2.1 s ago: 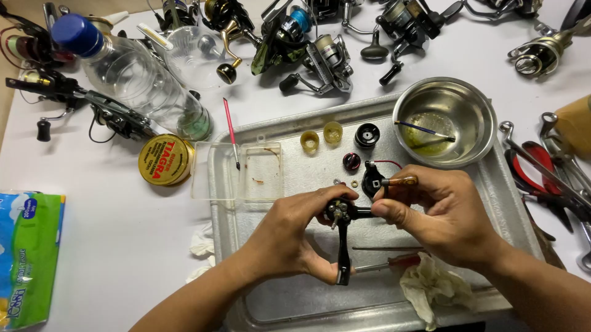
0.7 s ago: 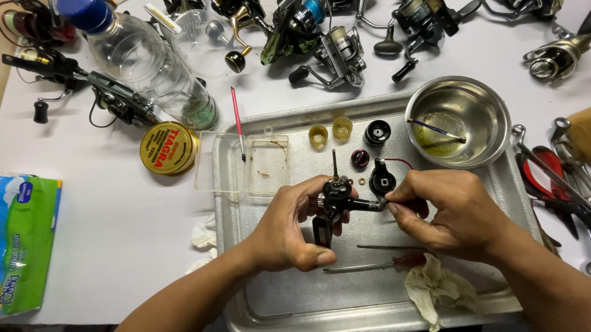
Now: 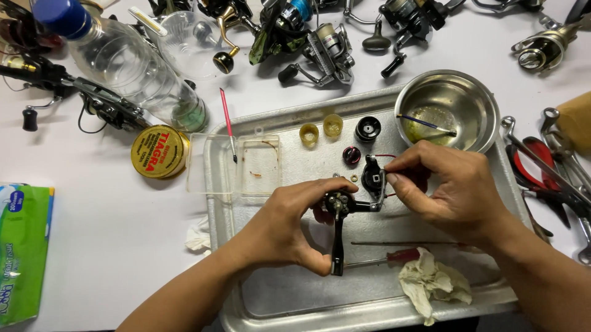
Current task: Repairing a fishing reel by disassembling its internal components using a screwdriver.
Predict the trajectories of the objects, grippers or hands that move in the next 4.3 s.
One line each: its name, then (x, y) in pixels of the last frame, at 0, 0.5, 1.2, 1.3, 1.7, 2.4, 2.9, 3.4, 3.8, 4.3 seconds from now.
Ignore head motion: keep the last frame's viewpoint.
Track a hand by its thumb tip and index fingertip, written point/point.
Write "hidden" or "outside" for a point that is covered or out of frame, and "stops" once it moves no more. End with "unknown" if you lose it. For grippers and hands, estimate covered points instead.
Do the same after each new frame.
black fishing reel body with crank handle: (339, 205) (338, 204) (337, 205) (337, 205) (336, 203) (336, 202) (330, 195) stops
left hand: (335, 257)/(354, 191) (337, 259)/(353, 192) (334, 262)/(352, 193) (333, 260)/(352, 193) (337, 267)/(351, 195) (338, 267)/(352, 194) (335, 262)/(347, 196) (334, 264)/(348, 197) (334, 263)/(346, 200) (337, 268)/(346, 191)
right hand: (392, 178)/(390, 170) (389, 180)/(388, 173) (388, 183)/(386, 176) (388, 183)/(386, 175) (390, 178)/(390, 172) (388, 183)/(387, 176) (383, 193)/(383, 182) (371, 209)/(370, 192) (365, 213)/(369, 199) (365, 211)/(368, 198)

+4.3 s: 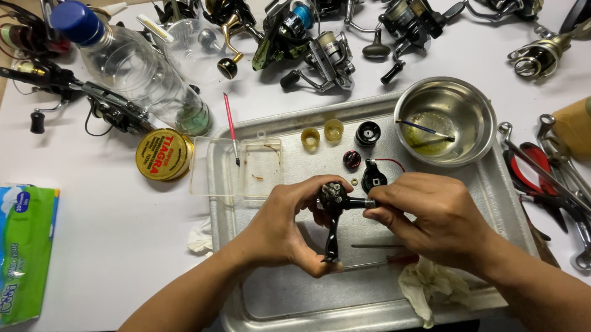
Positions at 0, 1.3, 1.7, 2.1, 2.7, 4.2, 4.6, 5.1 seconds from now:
black fishing reel body with crank handle: (332, 198) (340, 210) (343, 217) (344, 217) (341, 201) (334, 196) (333, 195) (328, 192)
left hand: (338, 268)/(348, 194) (347, 247)/(350, 191) (351, 248)/(353, 194) (349, 246)/(354, 194) (353, 257)/(354, 179) (340, 212)/(349, 178) (338, 214)/(331, 185) (328, 208)/(328, 181)

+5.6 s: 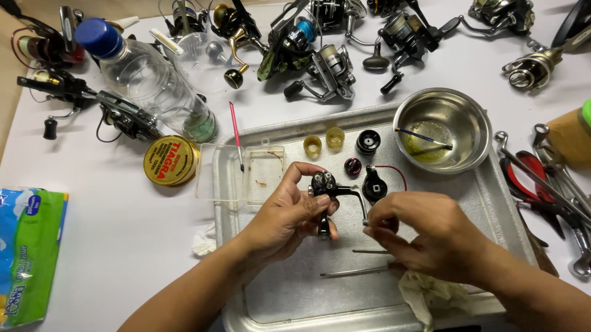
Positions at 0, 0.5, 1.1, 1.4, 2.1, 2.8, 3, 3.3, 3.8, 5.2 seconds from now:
black fishing reel body with crank handle: (323, 189) (331, 194) (333, 198) (333, 196) (330, 194) (328, 193) (328, 192) (332, 196) (338, 213) (347, 226)
left hand: (327, 201)/(322, 179) (331, 207)/(330, 184) (329, 211)/(331, 187) (328, 208)/(331, 184) (328, 206)/(331, 184) (324, 205)/(331, 182) (324, 205)/(330, 181) (326, 206)/(334, 184) (338, 228)/(342, 201) (352, 250)/(347, 215)
right hand: (370, 232)/(372, 229) (384, 199)/(394, 194) (383, 189)/(391, 185) (382, 190)/(386, 186) (384, 194)/(391, 191) (374, 216)/(375, 212) (376, 208)/(376, 207) (383, 192)/(383, 192) (392, 189)/(397, 191) (386, 190)/(384, 182)

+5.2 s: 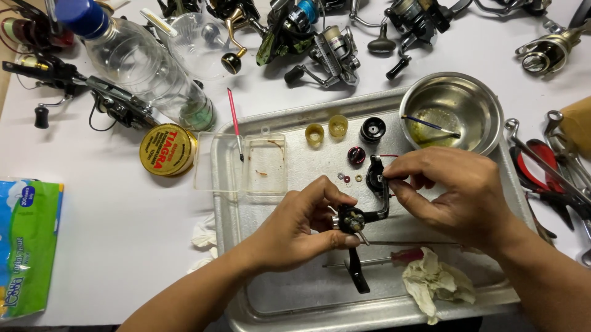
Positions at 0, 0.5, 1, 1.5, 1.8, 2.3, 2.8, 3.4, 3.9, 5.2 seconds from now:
black fishing reel body with crank handle: (350, 219) (347, 217) (346, 220) (348, 224) (349, 224) (355, 233) (338, 204) (325, 182) (334, 193) (343, 217)
left hand: (355, 244)/(350, 208) (350, 238)/(346, 206) (349, 239)/(347, 208) (353, 243)/(352, 210) (353, 243)/(352, 212) (351, 245)/(367, 225) (343, 224)/(344, 189) (327, 195)/(321, 176) (337, 209)/(338, 184) (341, 228)/(349, 206)
right hand: (392, 182)/(390, 174) (390, 185)/(385, 177) (395, 181)/(393, 177) (388, 188)/(384, 180) (386, 188)/(382, 181) (383, 188)/(381, 181) (384, 183)/(383, 177) (383, 220)/(384, 217) (399, 235)/(397, 226) (390, 186)/(398, 185)

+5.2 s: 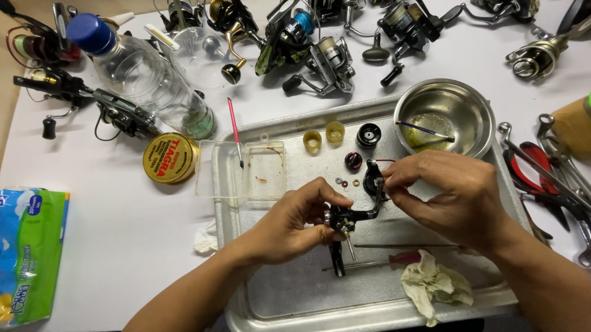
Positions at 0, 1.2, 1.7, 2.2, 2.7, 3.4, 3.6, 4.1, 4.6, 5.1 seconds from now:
black fishing reel body with crank handle: (340, 219) (341, 203) (342, 211) (344, 215) (345, 217) (331, 189) (341, 184) (350, 179) (352, 227) (337, 204)
left hand: (338, 230)/(346, 208) (332, 219)/(336, 194) (336, 228)/(348, 196) (341, 232)/(350, 199) (346, 239)/(346, 203) (342, 216)/(321, 179) (320, 193)/(326, 178) (314, 186)/(330, 177) (344, 242)/(360, 214) (339, 227)/(336, 194)
right hand: (384, 188)/(391, 188) (372, 201)/(370, 191) (375, 194)/(375, 184) (378, 189)/(378, 180) (393, 173)/(385, 163) (365, 216)/(357, 203) (380, 193)/(367, 183) (396, 182)/(382, 177) (394, 189)/(382, 196) (339, 217)/(354, 196)

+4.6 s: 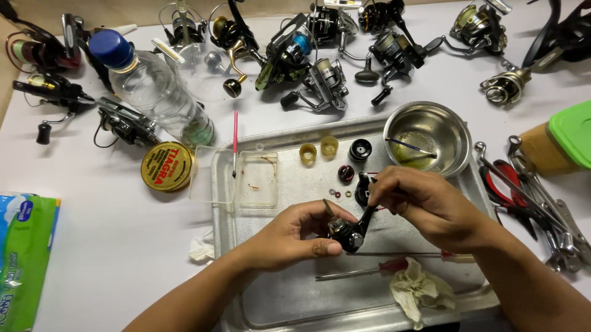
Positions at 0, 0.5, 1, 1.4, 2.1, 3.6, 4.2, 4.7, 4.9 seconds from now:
black fishing reel body with crank handle: (347, 234) (334, 212) (330, 211) (330, 213) (336, 222) (341, 228) stops
left hand: (340, 248)/(354, 222) (336, 234)/(332, 203) (338, 232)/(328, 203) (340, 236)/(328, 206) (345, 244)/(331, 212) (346, 249)/(332, 218) (345, 250)/(331, 218) (347, 250)/(330, 218) (344, 244)/(332, 216)
right hand: (386, 199)/(375, 205) (337, 224)/(350, 205) (347, 216)/(335, 204) (347, 215)/(338, 207) (350, 226)/(339, 220) (350, 235)/(348, 223) (353, 235)/(348, 227) (347, 239)/(357, 222) (345, 240)/(356, 214)

